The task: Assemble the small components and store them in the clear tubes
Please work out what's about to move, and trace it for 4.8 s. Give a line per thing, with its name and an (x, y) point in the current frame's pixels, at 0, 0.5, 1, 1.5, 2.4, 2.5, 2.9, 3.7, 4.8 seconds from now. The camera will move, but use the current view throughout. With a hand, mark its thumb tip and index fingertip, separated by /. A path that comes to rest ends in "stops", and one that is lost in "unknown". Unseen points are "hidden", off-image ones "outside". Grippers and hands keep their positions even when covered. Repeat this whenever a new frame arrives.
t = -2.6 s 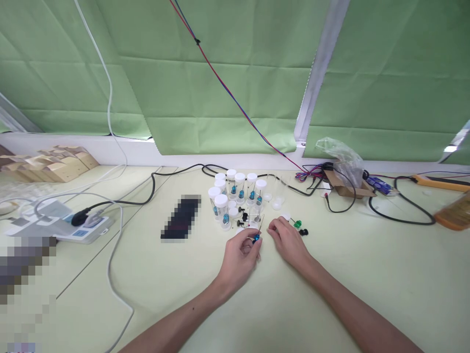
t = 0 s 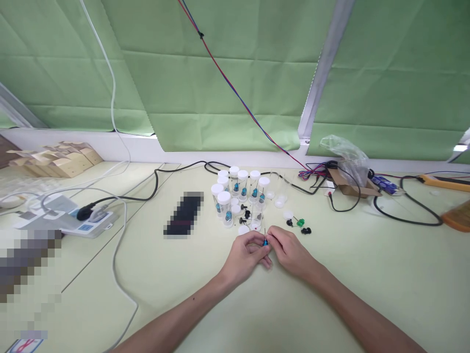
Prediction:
blue component with thin stem: (266, 242) (267, 243) (269, 244) (269, 245) (269, 245) (269, 245) (269, 244) (269, 244) (273, 251)
right hand: (270, 234)/(274, 247) (271, 234)/(272, 245) (270, 235)/(270, 244) (270, 238)/(270, 245) (269, 236)/(271, 244) (269, 236)/(271, 244) (271, 235)/(271, 245) (273, 233)/(273, 243) (284, 219)/(283, 226)

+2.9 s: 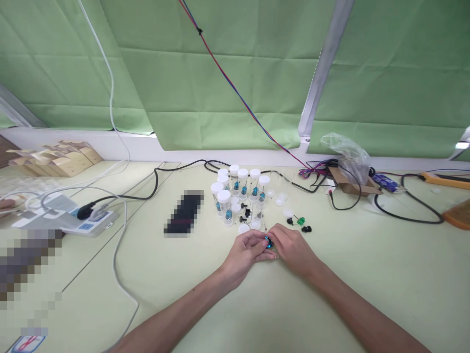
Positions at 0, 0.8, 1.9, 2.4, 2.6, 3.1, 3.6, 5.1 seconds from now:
blue component with thin stem: (269, 242) (269, 242) (273, 249) (277, 252) (278, 253) (278, 253) (277, 253) (272, 248)
white tube cap: (243, 228) (243, 228) (243, 228) (243, 228) (244, 229) (248, 230) (258, 224) (264, 219)
white tube cap: (256, 224) (256, 224) (256, 224) (256, 224) (256, 224) (257, 224) (267, 220) (272, 217)
left hand: (270, 241)/(270, 239) (270, 240)/(269, 239) (273, 245)/(273, 245) (278, 249)/(278, 247) (278, 250)/(278, 248) (277, 251)/(279, 249) (277, 250)/(279, 247) (273, 246)/(272, 244)
right hand: (271, 233)/(271, 244) (273, 231)/(273, 241) (284, 217)/(283, 224) (265, 248)/(263, 248) unknown

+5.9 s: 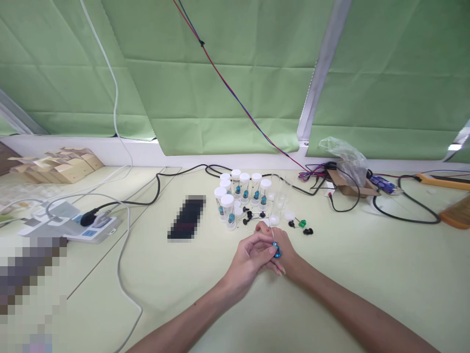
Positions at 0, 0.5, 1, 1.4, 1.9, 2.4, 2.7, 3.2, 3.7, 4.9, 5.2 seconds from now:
blue component with thin stem: (277, 250) (272, 245) (268, 239) (267, 239) (267, 239) (267, 239) (267, 239) (268, 240) (270, 243) stops
thin metal pick: hidden hidden (269, 226) (274, 220) (275, 226) (276, 229) (277, 229) (280, 232) (276, 235) stops
left hand: (277, 248)/(276, 246) (274, 243)/(273, 242) (269, 237)/(268, 236) (268, 237)/(266, 236) (268, 236)/(266, 236) (268, 236)/(266, 236) (268, 236)/(267, 236) (271, 238)/(267, 237) (275, 242)/(270, 240) stops
right hand: (262, 243)/(260, 239) (271, 241)/(269, 240) (276, 231)/(276, 237) (278, 228)/(276, 224) (281, 231)/(272, 227) (278, 233)/(271, 227) (281, 230)/(276, 231) (285, 227)/(284, 232) (281, 230)/(280, 236) stops

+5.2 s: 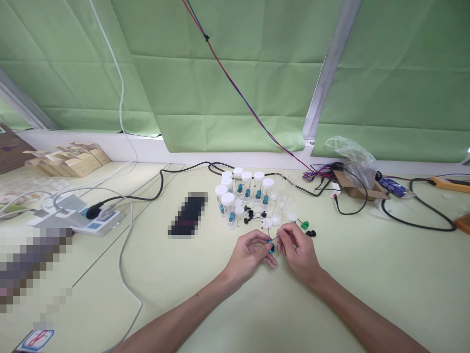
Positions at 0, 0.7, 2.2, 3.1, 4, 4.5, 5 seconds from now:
blue component with thin stem: (271, 246) (270, 245) (269, 245) (269, 244) (269, 242) (266, 237) (261, 229)
left hand: (276, 244)/(271, 242) (276, 244)/(271, 240) (275, 242)/(270, 241) (274, 242)/(270, 241) (273, 241)/(268, 239) (269, 238)/(267, 236) (265, 233)/(264, 227)

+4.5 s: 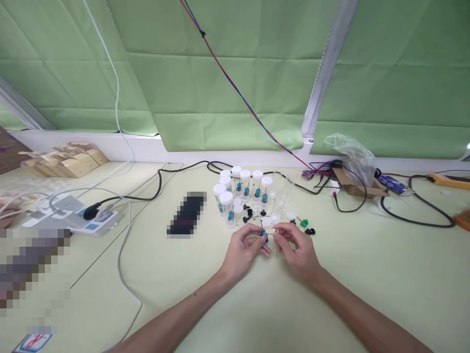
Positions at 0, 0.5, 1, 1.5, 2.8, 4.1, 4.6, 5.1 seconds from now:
blue component with thin stem: (264, 235) (259, 228) stops
left hand: (268, 236)/(266, 234) (264, 232)/(262, 226) (264, 231)/(264, 225) (264, 232)/(264, 224) (263, 233)/(262, 227) (264, 235)/(265, 230) stops
right hand: (276, 235)/(273, 231) (277, 233)/(274, 230) (277, 232)/(274, 229) (279, 231)/(275, 228) (276, 232)/(273, 238) (272, 239)/(263, 231) stops

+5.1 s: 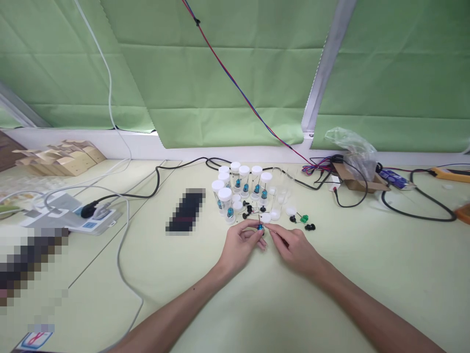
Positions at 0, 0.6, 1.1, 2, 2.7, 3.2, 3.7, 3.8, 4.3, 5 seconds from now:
left hand: (265, 230)/(265, 226) (263, 228)/(263, 222) (265, 231)/(260, 229) (267, 233)/(265, 230) (266, 235)/(266, 234) (265, 234)/(267, 238) (264, 234)/(264, 242) stops
right hand: (273, 235)/(262, 227) (274, 234)/(264, 226) (274, 235)/(262, 227) (273, 237)/(261, 228) (273, 240)/(260, 229) (274, 240)/(259, 229) (273, 238)/(262, 233) (272, 238)/(263, 234) (272, 238)/(263, 233) (270, 230)/(270, 238)

